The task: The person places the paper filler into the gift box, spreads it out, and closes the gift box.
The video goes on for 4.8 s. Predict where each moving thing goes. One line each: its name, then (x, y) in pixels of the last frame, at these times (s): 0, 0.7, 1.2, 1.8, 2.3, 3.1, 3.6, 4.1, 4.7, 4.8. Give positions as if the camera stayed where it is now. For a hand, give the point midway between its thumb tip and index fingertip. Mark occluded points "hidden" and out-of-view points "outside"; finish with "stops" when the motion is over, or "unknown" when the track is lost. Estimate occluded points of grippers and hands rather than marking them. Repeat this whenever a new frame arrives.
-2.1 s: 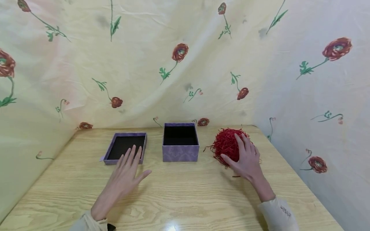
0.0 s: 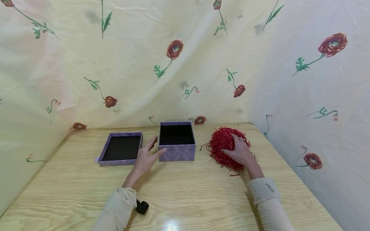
red shredded paper filler: (228, 148) (228, 147) (228, 148) (228, 148) (226, 147) (224, 140) (219, 132) (211, 122) (196, 119) (192, 121)
right hand: (233, 142) (233, 142) (233, 142) (234, 142) (237, 140) (237, 133) (232, 124) (224, 114) (207, 111) (204, 112)

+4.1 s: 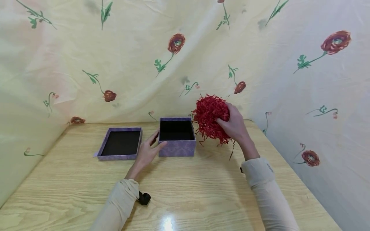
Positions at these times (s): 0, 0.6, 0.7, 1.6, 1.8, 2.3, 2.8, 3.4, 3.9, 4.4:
red shredded paper filler: (212, 118) (197, 116) (193, 117) (179, 127) (178, 128) (178, 129) (177, 129) stops
right hand: (225, 111) (209, 108) (205, 109) (185, 120) (184, 120) (186, 120) (187, 129) (181, 127) (180, 131) (179, 133)

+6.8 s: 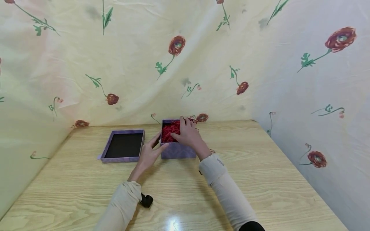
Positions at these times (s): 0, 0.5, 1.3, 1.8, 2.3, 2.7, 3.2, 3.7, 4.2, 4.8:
loose red paper strand: hidden (209, 153) (209, 153) (209, 153) (209, 153) (209, 153) (208, 154) (205, 149) (202, 131) hidden
right hand: (182, 125) (181, 128) (178, 133) (178, 129) (200, 126) (215, 143) (219, 151) (218, 151) (210, 132) (192, 125)

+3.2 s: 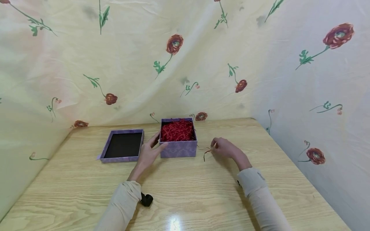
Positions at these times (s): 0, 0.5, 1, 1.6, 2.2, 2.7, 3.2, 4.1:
loose red paper strand: (207, 152) (204, 148) (201, 129) hidden hidden hidden hidden hidden
right hand: (218, 149) (217, 149) (209, 131) (191, 124) (203, 133) (204, 141) (205, 137) (181, 132)

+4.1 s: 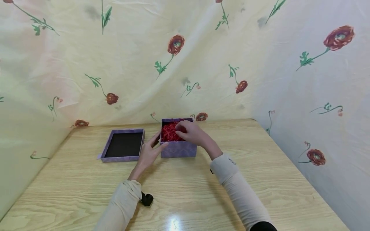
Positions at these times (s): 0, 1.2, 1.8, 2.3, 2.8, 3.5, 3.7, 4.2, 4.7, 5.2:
left hand: (169, 137) (169, 136) (170, 136) (170, 136) (170, 136) (169, 136) (170, 136) (167, 136) (148, 137) (126, 140)
right hand: (182, 132) (179, 132) (177, 138) (178, 136) (178, 132) (175, 137) (175, 135) (176, 131) (164, 139) (153, 148)

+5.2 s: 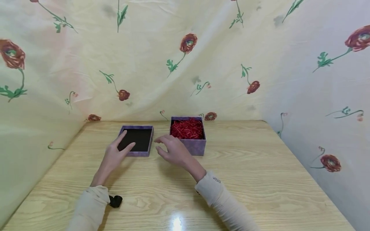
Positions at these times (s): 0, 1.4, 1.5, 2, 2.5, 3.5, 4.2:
purple gift box lid: (135, 141) (134, 140) (134, 140) (133, 140) (132, 137) (133, 127) (141, 122)
left hand: (136, 136) (124, 146) (124, 146) (124, 145) (123, 142) (123, 134) (132, 129)
right hand: (162, 145) (150, 147) (150, 147) (151, 145) (151, 140) (153, 132) (161, 127)

